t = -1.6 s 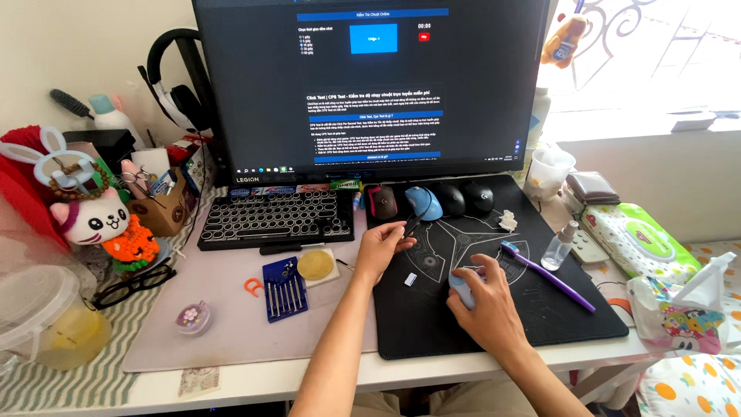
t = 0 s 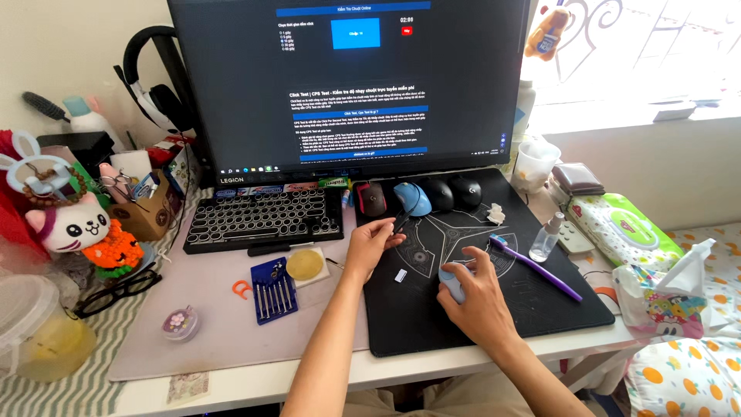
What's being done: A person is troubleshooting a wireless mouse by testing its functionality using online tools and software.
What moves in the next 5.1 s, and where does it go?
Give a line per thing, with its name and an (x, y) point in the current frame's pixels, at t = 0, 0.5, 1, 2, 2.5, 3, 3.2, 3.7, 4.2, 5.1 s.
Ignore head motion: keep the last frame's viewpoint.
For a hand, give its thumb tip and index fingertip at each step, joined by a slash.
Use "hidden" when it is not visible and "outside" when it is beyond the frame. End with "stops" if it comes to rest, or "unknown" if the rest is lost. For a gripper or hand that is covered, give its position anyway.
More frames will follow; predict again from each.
left hand: (391, 225)/(397, 219) (391, 225)/(396, 219) (391, 225)/(396, 219) (391, 225)/(396, 219) (391, 225)/(396, 219) (391, 225)/(397, 219) (391, 225)/(397, 219) (391, 225)/(397, 218) (376, 214)/(396, 220) (376, 224)/(395, 218)

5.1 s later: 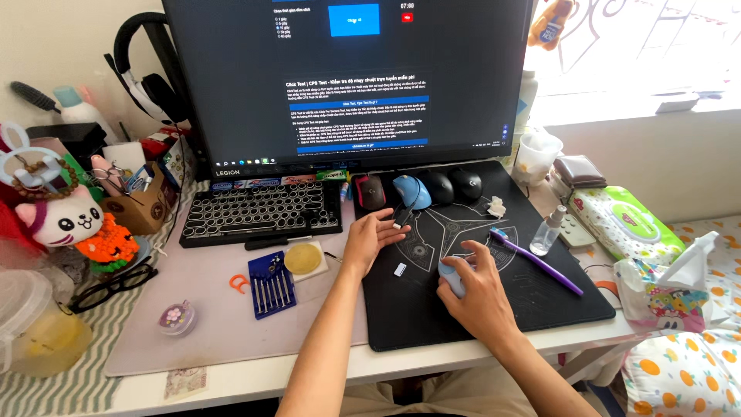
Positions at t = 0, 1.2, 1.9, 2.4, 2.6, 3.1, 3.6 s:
left hand: (375, 217)/(394, 212) (378, 218)/(394, 211) (380, 219)/(395, 211) (381, 218)/(395, 211) (381, 219)/(395, 211) (381, 219)/(395, 212) (398, 222)/(397, 212)

